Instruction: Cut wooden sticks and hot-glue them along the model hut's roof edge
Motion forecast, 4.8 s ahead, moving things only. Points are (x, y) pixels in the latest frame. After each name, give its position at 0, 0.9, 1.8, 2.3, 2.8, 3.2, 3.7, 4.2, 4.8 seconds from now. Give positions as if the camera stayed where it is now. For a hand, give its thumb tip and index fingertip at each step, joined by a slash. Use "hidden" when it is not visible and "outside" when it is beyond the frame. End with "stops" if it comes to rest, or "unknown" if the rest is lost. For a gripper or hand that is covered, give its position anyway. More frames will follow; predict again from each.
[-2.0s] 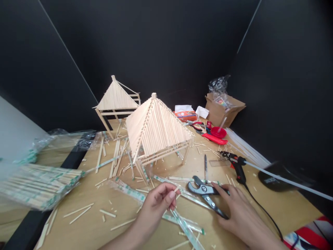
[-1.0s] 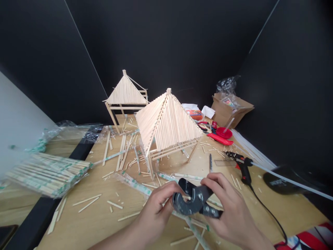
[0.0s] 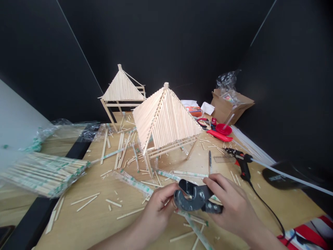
grey cutting pliers with black handles: (199, 197) (198, 182) (192, 186) stops
short wooden stick: hidden hidden (174, 180) (177, 173) (170, 172) (153, 145) (144, 151) (146, 146) (145, 146)
left hand: (185, 198)/(187, 207) (182, 184)/(181, 190) (169, 186)/(181, 183) (173, 187)/(169, 174) (167, 183)/(166, 186) (149, 154)/(144, 153) (144, 150)/(151, 145) (144, 152)/(148, 133) (148, 149)/(152, 134)
right hand: (205, 198)/(203, 183) (203, 184)/(207, 180) (194, 190)/(190, 190) (183, 179)/(183, 188) (177, 177)/(178, 188) (172, 161)/(168, 160) (161, 153)/(149, 146) (161, 153)/(149, 146) (184, 152)/(175, 142)

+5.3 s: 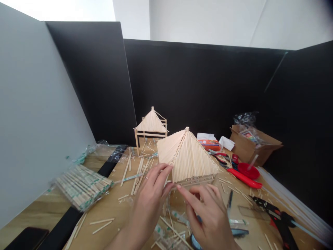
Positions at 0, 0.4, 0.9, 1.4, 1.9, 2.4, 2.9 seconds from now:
black hot glue gun: (279, 217) (279, 217) (279, 217) (279, 217) (234, 218) (207, 208) (201, 206)
right hand: (193, 199)/(179, 187) (186, 191)/(174, 180) (218, 213)/(209, 207) (267, 216)/(273, 224) (221, 223)/(218, 218) (199, 216)/(201, 214) (196, 207)/(197, 215)

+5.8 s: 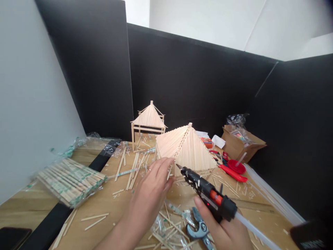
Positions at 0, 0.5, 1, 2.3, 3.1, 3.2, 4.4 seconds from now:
black hot glue gun: (210, 194) (207, 198) (210, 200) hidden (268, 215) stops
longer wooden stick: hidden hidden hidden hidden outside (195, 212) (175, 180)
left hand: (168, 177)/(174, 160) (170, 175)/(175, 163) (169, 176)/(175, 163) (175, 177)/(175, 158) (168, 178)/(169, 162) (165, 175)/(165, 172) (173, 169)/(171, 152)
right hand: (197, 200)/(195, 203) (197, 204)/(194, 205) (197, 205)/(196, 212) unknown

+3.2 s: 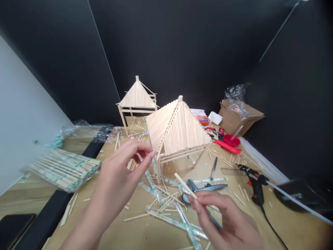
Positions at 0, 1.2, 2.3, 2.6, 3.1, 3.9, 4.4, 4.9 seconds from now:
clear pen with black grip: (214, 168) (214, 168) (214, 168) (214, 168) (214, 168) (230, 166) (198, 183) (196, 184)
longer wooden stick: (186, 186) (165, 159) (164, 159) (165, 159) (165, 163) stops
left hand: (152, 156)/(153, 153) (162, 149)/(160, 132) (160, 148)/(160, 132) (162, 147)/(161, 132) (164, 147)/(161, 132) (164, 146)/(160, 132) stops
right hand: (197, 205)/(196, 204) (166, 166)/(168, 169) (166, 164)/(169, 164) (166, 163)/(170, 162) (202, 165)/(197, 163) (212, 161)/(211, 165) (175, 163)/(175, 164) (174, 163)/(174, 165)

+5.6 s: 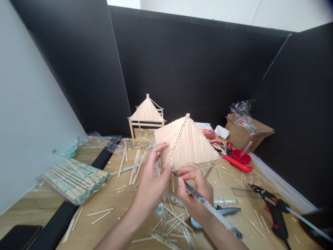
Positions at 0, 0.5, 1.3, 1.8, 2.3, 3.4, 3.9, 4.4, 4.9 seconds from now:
grey cutting pliers with black handles: (207, 217) (207, 217) (207, 217) (207, 217) (207, 217) (229, 222) (226, 233) (225, 237) (227, 239)
clear pen with black grip: (207, 205) (207, 204) (201, 192) outside (246, 221) (226, 194) stops
longer wooden stick: (173, 180) (173, 179) (170, 176) (210, 203) (210, 209) (210, 201) (234, 239) (238, 243) (238, 243)
left hand: (173, 161)/(169, 147) (172, 160)/(169, 147) (166, 163)/(168, 148) (190, 208)/(191, 191) (217, 213)/(212, 220) (197, 199)/(198, 214) (208, 216)/(217, 237) (216, 221)/(216, 245) (214, 218)/(214, 243)
right hand: (182, 179)/(182, 181) (182, 179)/(182, 181) (175, 188)/(174, 194) (215, 224)/(209, 230) (236, 207)/(231, 209) (240, 236)/(233, 211) (237, 230)/(232, 208) (234, 232)/(231, 209) (235, 232)/(232, 209)

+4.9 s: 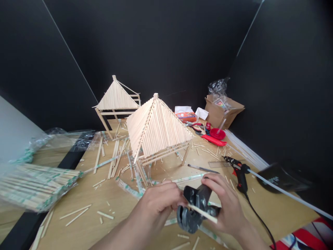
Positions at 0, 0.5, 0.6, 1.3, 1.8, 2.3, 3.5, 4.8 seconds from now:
grey cutting pliers with black handles: (197, 208) (198, 202) (198, 201) (198, 191) (194, 187) (202, 191) (196, 195) (200, 202)
longer wooden stick: (201, 212) (201, 206) (200, 205) hidden hidden hidden hidden (194, 199)
left hand: (181, 195)/(182, 216) (184, 193)/(187, 212) (183, 192)/(186, 211) (185, 186)/(181, 197) (182, 186)/(181, 193) (181, 185)/(188, 186) unknown
right hand: (205, 200)/(201, 182) (209, 197)/(202, 182) (208, 197)/(202, 182) (213, 200)/(205, 193) (204, 195)/(204, 191) (211, 194)/(210, 177) (206, 211)/(202, 186) (205, 186)/(204, 190)

